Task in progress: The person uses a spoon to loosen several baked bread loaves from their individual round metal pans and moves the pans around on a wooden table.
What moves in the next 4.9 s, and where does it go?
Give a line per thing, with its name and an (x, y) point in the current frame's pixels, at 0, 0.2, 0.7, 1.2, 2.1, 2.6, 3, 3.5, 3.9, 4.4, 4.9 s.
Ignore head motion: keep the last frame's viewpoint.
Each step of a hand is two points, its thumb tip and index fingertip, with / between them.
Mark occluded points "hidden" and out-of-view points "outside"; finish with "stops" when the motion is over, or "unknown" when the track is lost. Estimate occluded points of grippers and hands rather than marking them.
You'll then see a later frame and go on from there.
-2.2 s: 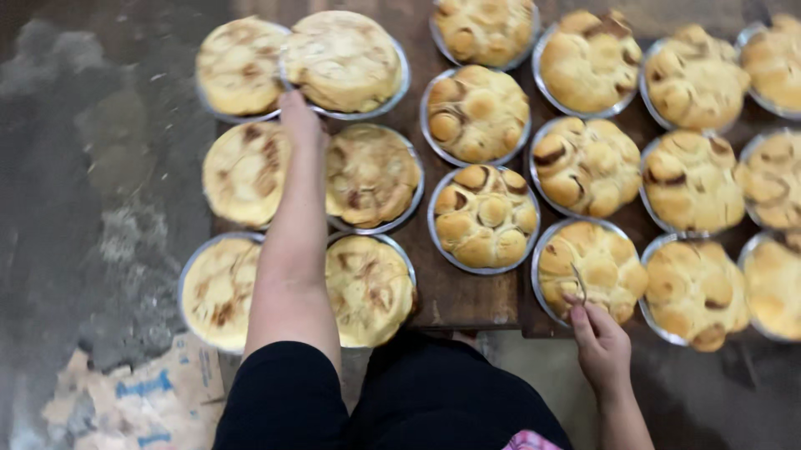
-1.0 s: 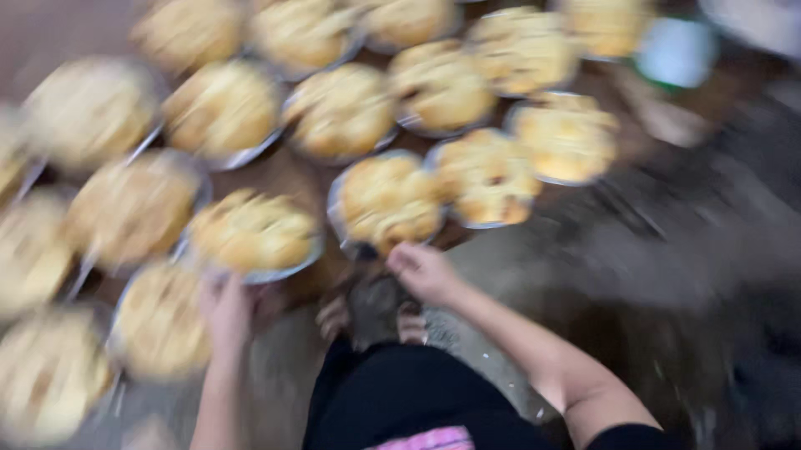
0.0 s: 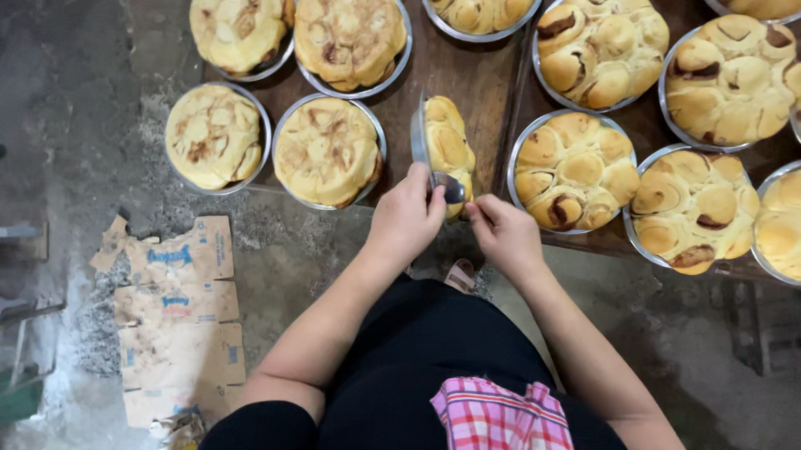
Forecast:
metal spoon: (452, 191) (452, 189) (455, 191) (443, 202) (457, 186) (460, 192) (479, 162) (502, 125) (521, 96) (523, 141) (525, 179)
round bread loaf: (449, 150) (442, 148) (446, 139) (445, 140) (451, 137) (453, 151) (528, 122) (531, 123) (381, 121) outside outside
round metal pan: (425, 148) (420, 145) (427, 142) (425, 146) (424, 135) (432, 149) (408, 167) (385, 166) (382, 123) outside outside
round bread loaf: (482, 11) (482, 11) (482, 11) (482, 11) (482, 11) (482, 11) (482, 11) (482, 11) (482, 11) outside (416, 106)
round metal pan: (482, 16) (482, 16) (482, 16) (482, 16) (482, 16) (482, 16) (482, 16) (482, 16) (482, 16) outside (418, 107)
left hand: (445, 186)/(424, 180) (429, 166)/(414, 163) (434, 155)/(411, 151) (429, 128)/(411, 128) (437, 170)/(420, 157) (438, 153)/(425, 139) (400, 165)/(387, 161) (354, 193)/(351, 189) (345, 171)/(351, 162) (316, 84)/(317, 76) (422, 54)/(423, 54)
right hand: (469, 203)/(476, 205) (469, 208)/(475, 211) (469, 208)/(474, 212) (459, 209)/(468, 216) (470, 198)/(479, 206) (449, 223)/(494, 142) (582, 158)/(546, 126) (573, 138)/(542, 117) (475, 109)/(481, 91) (493, 54)/(497, 52) (484, 204)/(492, 198)

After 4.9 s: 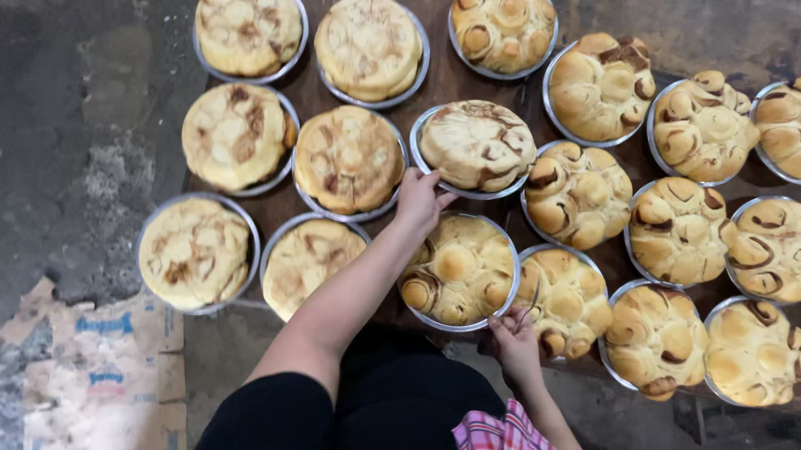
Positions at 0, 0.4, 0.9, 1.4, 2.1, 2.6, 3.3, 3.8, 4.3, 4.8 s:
metal spoon: (533, 297) (525, 301) (530, 308) (463, 332) (463, 344) (461, 336) (470, 315) (480, 302) (518, 296) (490, 270)
round bread loaf: (457, 270) (455, 296) (457, 313) (468, 346) (475, 348) (482, 343) (479, 335) (487, 325) (504, 342) (539, 312)
round metal pan: (459, 273) (458, 298) (447, 318) (454, 348) (458, 349) (462, 344) (458, 338) (458, 330) (477, 382) (416, 326)
left hand: (436, 169)/(435, 167) (401, 246)/(388, 224) (417, 305)/(408, 307) (439, 321)/(422, 324) (445, 323)/(430, 322) (456, 328)/(439, 318) (450, 309)/(433, 299) (454, 326)/(438, 312) (464, 341)/(449, 326) (382, 326)/(378, 306)
right hand: (494, 318)/(501, 311) (489, 324)/(496, 317) (518, 335)/(522, 335) (478, 353)/(480, 353) (476, 361)/(487, 367) (470, 346)/(483, 353) (489, 339)/(491, 335) (499, 326)/(496, 318) (493, 322)/(498, 277) (573, 294)/(539, 262)

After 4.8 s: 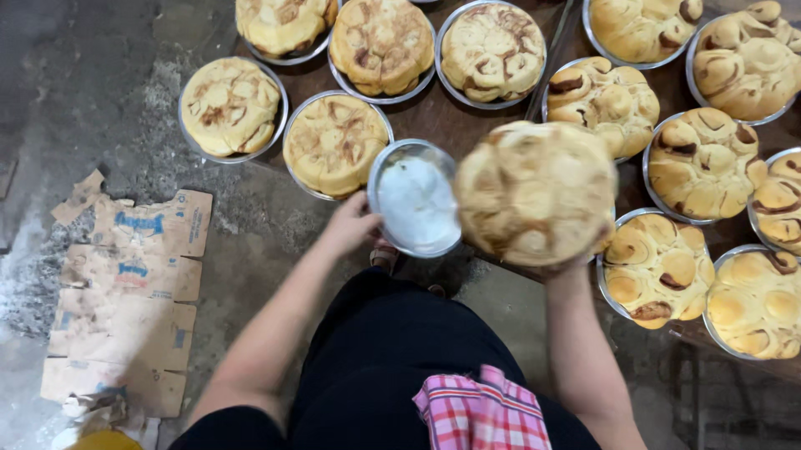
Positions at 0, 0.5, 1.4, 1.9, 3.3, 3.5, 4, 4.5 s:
metal spoon: (498, 185) (479, 171) (506, 256) (496, 243) (688, 281) (716, 288) (508, 252) (531, 252)
round bread loaf: (536, 194) (436, 175) (455, 162) stops
round metal pan: (414, 199) (437, 179) (453, 165) stops
round bread loaf: hidden outside outside outside (526, 249) (524, 253) (556, 258) (539, 258)
round metal pan: hidden outside outside outside (520, 253) (517, 258) (544, 262) (522, 259)
bread loaf in round metal pan: (653, 269) (653, 269) (653, 269) (653, 269) (624, 241) (650, 246) (697, 285) (697, 285)
left hand: (383, 217)/(383, 201) (401, 205)/(399, 199) outside (439, 11)/outside (426, 230)/(421, 234) (430, 230)/(423, 234) (495, 258)/(488, 248) (483, 250)/(475, 246)
right hand: (575, 200)/(547, 178) (475, 184)/(482, 181) (504, 266)/(494, 265) (501, 257)/(496, 261) (647, 283)/(646, 279) (675, 297)/(675, 288) (529, 278)/(527, 268) (547, 278)/(549, 265)

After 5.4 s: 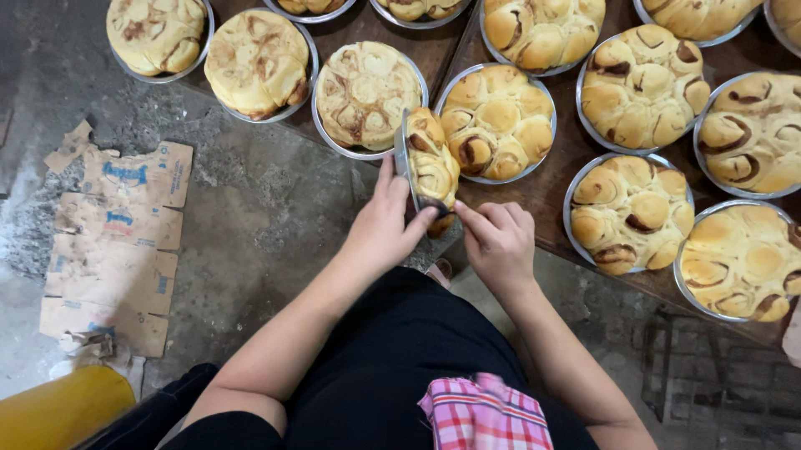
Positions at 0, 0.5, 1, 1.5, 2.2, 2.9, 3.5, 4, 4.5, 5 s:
metal spoon: (437, 209) (446, 204) (445, 199) (441, 206) (506, 153) (578, 94) (620, 35) (634, 248) (631, 241) (530, 176)
round bread loaf: (432, 165) (423, 167) (429, 164) (420, 153) (445, 164) (441, 113) outside outside stops
round metal pan: (411, 165) (400, 163) (406, 160) (397, 156) hidden (368, 71) outside outside outside outside
round bread loaf: (497, 121) (497, 121) (497, 121) (497, 121) (497, 121) (497, 121) (497, 121) (497, 121) (497, 121) (517, 130)
left hand: (435, 209)/(413, 177) (438, 190)/(412, 186) (431, 166)/(420, 170) (421, 156)/(406, 164) (401, 193)/(388, 180) (360, 145)/(361, 150) (386, 43)/(390, 48) outside (439, 135)/(432, 147) (487, 164)/(481, 164)
right hand: (465, 220)/(457, 202) (467, 216)/(462, 199) (467, 213)/(460, 196) (465, 222)/(456, 202) (459, 233)/(510, 143) (520, 130)/(516, 101) (557, 43)/(570, 25) (594, 243)/(594, 238) (630, 256)/(604, 245) (553, 192)/(552, 192)

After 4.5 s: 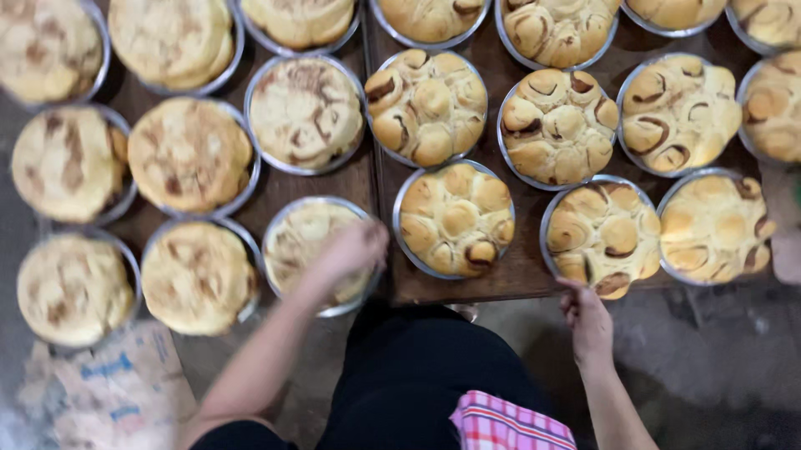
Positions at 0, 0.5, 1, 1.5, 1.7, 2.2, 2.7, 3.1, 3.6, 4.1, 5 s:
metal spoon: (587, 273) (477, 273) (470, 294) (474, 280) (467, 278) (497, 261) (540, 226) (574, 198) hidden hidden hidden
round bread loaf: (456, 219) (453, 248) (465, 288) (466, 272) (473, 271) (485, 264) (465, 233) (516, 245) (427, 273) (354, 149) (346, 97)
round metal pan: (453, 220) (442, 254) (451, 296) (443, 273) (455, 277) (463, 270) (441, 264) (381, 298) (422, 273) (355, 159) (342, 106)
bread loaf in round metal pan: (425, 108) (425, 108) (425, 108) (425, 108) (425, 108) (425, 108) (425, 108) (425, 108) (425, 108) (447, 105) (419, 137)
left hand: (378, 238)/(376, 247) (433, 272)/(429, 271) (447, 288)/(439, 291) (456, 280)/(438, 270) (452, 261)/(440, 237) (470, 242)/(454, 240) (447, 276)/(438, 266) (339, 312)/(337, 307) (367, 297)/(372, 298) (302, 205)/(306, 205) (294, 140)/(300, 138)
right hand: (591, 290)/(566, 281) (503, 284)/(502, 278) (499, 302)/(497, 297) (493, 293)/(499, 291) (485, 295)/(495, 293) (473, 297)/(506, 242) (479, 240)/(482, 199) (580, 238)/(534, 207) (481, 224)/(469, 197) (475, 147)/(470, 140) (481, 39)/(474, 41)

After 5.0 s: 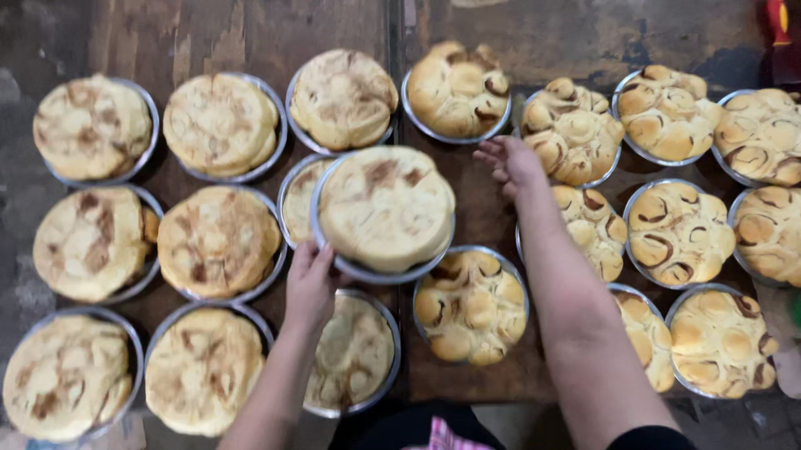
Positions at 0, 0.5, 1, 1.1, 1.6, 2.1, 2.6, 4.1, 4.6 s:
metal spoon: hidden hidden hidden outside (588, 252) (447, 285) (480, 428) (513, 409) hidden
round bread loaf: (386, 209) (388, 181) (465, 139) (482, 118) (465, 136) stops
round metal pan: (382, 217) (383, 190) (462, 148) (478, 126) (460, 135) stops
bread loaf in round metal pan: (471, 305) (471, 305) (471, 305) (471, 305) (451, 287) (441, 278) stops
round bread loaf: (457, 90) (466, 37) (609, 101) (646, 141) (467, 254) (362, 387) (442, 352) (470, 334) (501, 332)
round metal pan: (456, 98) (465, 46) (617, 111) (653, 152) (465, 268) (356, 400) (434, 361) (445, 339) (472, 362)
left hand: (326, 243)/(332, 240) (330, 225)/(335, 223) (421, 170)/(423, 169) (437, 154)/(438, 154) (404, 302)/(407, 284) outside (449, 424)/(436, 417) (512, 433)/(496, 423) outside
right hand: (501, 138)/(494, 139) (498, 84)/(495, 85) (681, 135)/(680, 131) (732, 186)/(734, 185) (568, 300)/(564, 291) (455, 311)/(447, 313) (508, 440)/(505, 428) (536, 422)/(538, 416) (549, 435)/(560, 346)

